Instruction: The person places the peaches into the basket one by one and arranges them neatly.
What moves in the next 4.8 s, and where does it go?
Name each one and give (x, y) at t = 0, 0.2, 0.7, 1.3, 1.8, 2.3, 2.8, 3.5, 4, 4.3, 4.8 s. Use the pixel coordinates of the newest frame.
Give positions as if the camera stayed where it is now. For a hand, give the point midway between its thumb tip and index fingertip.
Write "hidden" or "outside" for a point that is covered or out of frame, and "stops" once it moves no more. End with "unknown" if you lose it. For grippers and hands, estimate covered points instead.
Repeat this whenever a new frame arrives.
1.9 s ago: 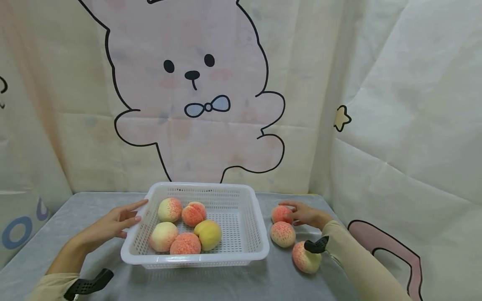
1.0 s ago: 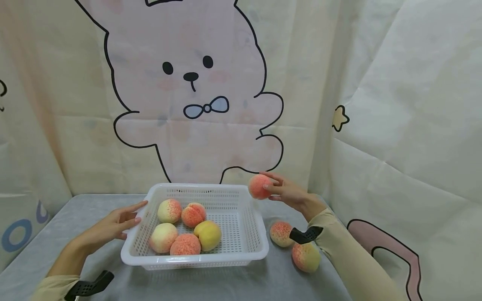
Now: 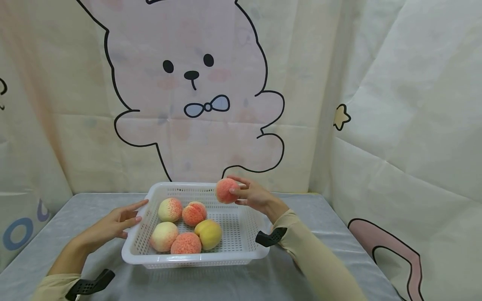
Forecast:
small pink-red peach: (227, 191) (225, 192) (222, 197) (220, 204) (219, 213) stops
right hand: (231, 185) (229, 187) (226, 190) (221, 199) (220, 208) (218, 208) (222, 201) (248, 181) (277, 194) (283, 208) (285, 226)

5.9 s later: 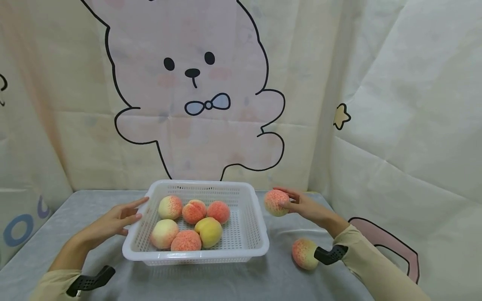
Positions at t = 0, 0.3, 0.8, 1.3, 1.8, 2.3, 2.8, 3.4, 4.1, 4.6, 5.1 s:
pink speckled peach: (277, 202) (265, 204) (255, 200) (248, 202) (241, 205) (237, 208) (234, 211) (233, 214) (232, 219) stops
right hand: (279, 197) (268, 199) (257, 195) (248, 196) (242, 199) (238, 203) (235, 207) (233, 210) (231, 218) (231, 220) (230, 223)

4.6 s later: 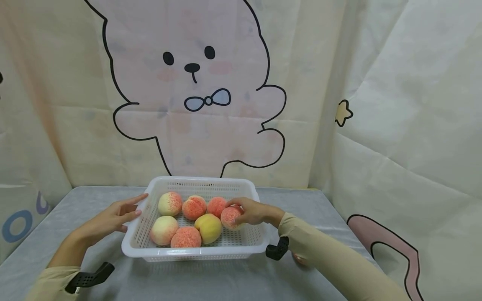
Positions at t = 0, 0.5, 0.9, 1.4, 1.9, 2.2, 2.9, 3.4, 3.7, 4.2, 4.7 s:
pale yellow peach with pink blush: (300, 259) (300, 259) (300, 259) (300, 259) (300, 259) (300, 259) (300, 259) (300, 259) (300, 259) (308, 252) (306, 252)
right hand: (231, 217) (230, 221) (229, 222) (228, 219) (231, 209) (237, 203) (270, 201) (288, 211) (297, 222) (309, 241) (306, 243)

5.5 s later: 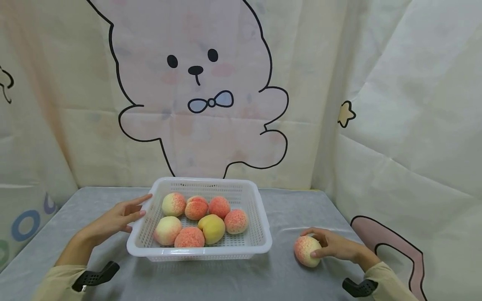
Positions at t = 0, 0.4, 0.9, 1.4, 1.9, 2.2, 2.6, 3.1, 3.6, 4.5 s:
pale yellow peach with pink blush: (308, 251) (306, 243) (300, 226) (289, 216) (282, 211) (279, 208) (272, 206) (264, 207) (259, 209) (245, 214)
right hand: (310, 247) (310, 240) (304, 225) (292, 215) (285, 209) (282, 206) (275, 204) (267, 205) (261, 207) (246, 213)

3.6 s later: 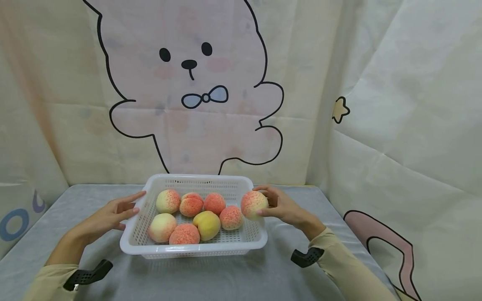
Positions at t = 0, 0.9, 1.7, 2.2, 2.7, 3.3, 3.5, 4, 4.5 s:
pale yellow peach with pink blush: (255, 206) (240, 211) (232, 222) (230, 227) (230, 234) stops
right hand: (256, 203) (241, 210) (231, 220) (229, 228) (231, 232) (228, 223) (228, 220) (230, 211) (236, 201)

